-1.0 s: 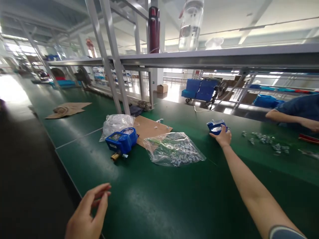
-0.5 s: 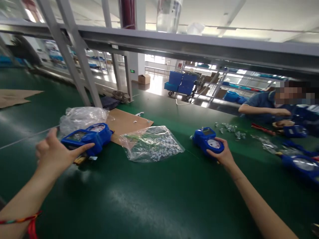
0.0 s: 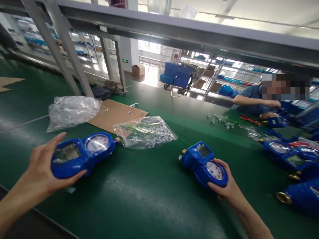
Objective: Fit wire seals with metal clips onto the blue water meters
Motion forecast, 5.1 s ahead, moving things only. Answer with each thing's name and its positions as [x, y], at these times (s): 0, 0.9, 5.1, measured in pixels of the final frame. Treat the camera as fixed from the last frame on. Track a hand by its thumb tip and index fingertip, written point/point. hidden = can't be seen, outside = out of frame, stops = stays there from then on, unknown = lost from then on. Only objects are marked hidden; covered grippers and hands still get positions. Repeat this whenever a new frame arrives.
blue water meter: [205, 166] [184, 162] hidden
blue water meter: [84, 155] [141, 174] hidden
left hand: [85, 168]/[67, 136] [128, 190]/[129, 182] unknown
right hand: [209, 180]/[214, 161] [190, 157]/[188, 154] unknown

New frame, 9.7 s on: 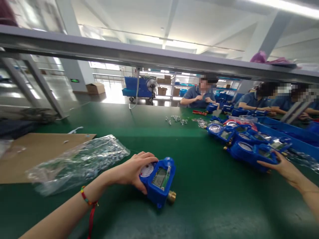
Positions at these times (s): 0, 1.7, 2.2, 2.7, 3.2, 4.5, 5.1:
blue water meter: [158, 179] [128, 186] [123, 186] stops
green wire seal with clip: hidden [93, 138] [83, 169] outside outside [124, 209] [125, 209]
left hand: [146, 194]/[160, 161] [100, 135]/[100, 135] unknown

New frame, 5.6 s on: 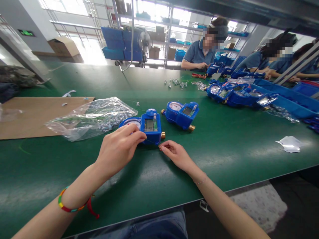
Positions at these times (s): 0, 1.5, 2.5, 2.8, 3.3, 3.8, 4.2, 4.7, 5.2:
green wire seal with clip: [150, 139] [148, 166] [152, 164] [154, 161] [155, 155] [153, 149] [154, 149] [155, 149] [156, 145]
left hand: [142, 138]/[144, 138] [148, 169]/[146, 166] [158, 166]/[152, 169] [157, 159]/[149, 166] [157, 154]/[152, 158] [153, 146]/[150, 155] [154, 147]/[151, 154] [155, 146]/[153, 152] [156, 146]/[154, 152]
right hand: [162, 148]/[160, 148] [156, 159]/[159, 161] [153, 162]/[156, 165] [156, 165]/[157, 173] [156, 154]/[161, 167] [151, 154]/[156, 162] [155, 151]/[159, 161] [156, 150]/[158, 161] [156, 151]/[160, 157]

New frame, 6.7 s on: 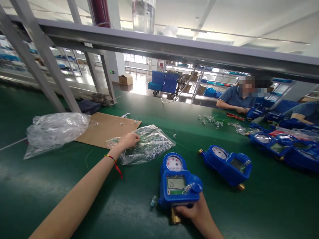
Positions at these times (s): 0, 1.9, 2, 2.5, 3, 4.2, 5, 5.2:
green wire seal with clip: [139, 139] [124, 134] [119, 131] [126, 198] outside [201, 214] [196, 212] [184, 206]
left hand: [140, 138]/[138, 138] [126, 134]/[123, 137] [122, 126]/[119, 129] [125, 177]/[122, 179] outside [192, 225]/[200, 214] [197, 221]/[196, 211] [176, 212]/[182, 206]
right hand: [176, 205]/[186, 179] outside outside outside/[150, 222] outside [212, 212]/[203, 216] [193, 210]/[195, 196] [188, 226]/[187, 204]

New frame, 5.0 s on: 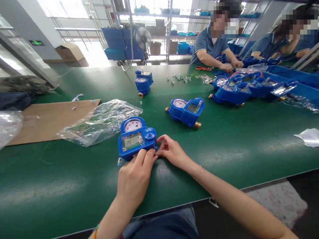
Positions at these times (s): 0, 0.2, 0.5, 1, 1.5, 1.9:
green wire seal with clip: [156, 153] [148, 153] [140, 157] [133, 169] [134, 175] [136, 176]
left hand: [154, 159]/[153, 153] [138, 160]/[143, 154] [132, 159]/[133, 159] [128, 173]/[130, 176] [135, 176]/[135, 175] [136, 177]/[136, 175]
right hand: [155, 153]/[157, 143] [154, 165]/[151, 151] [150, 177]/[149, 174] [148, 164]/[150, 165] [142, 162]/[147, 163] [146, 161]/[152, 163]

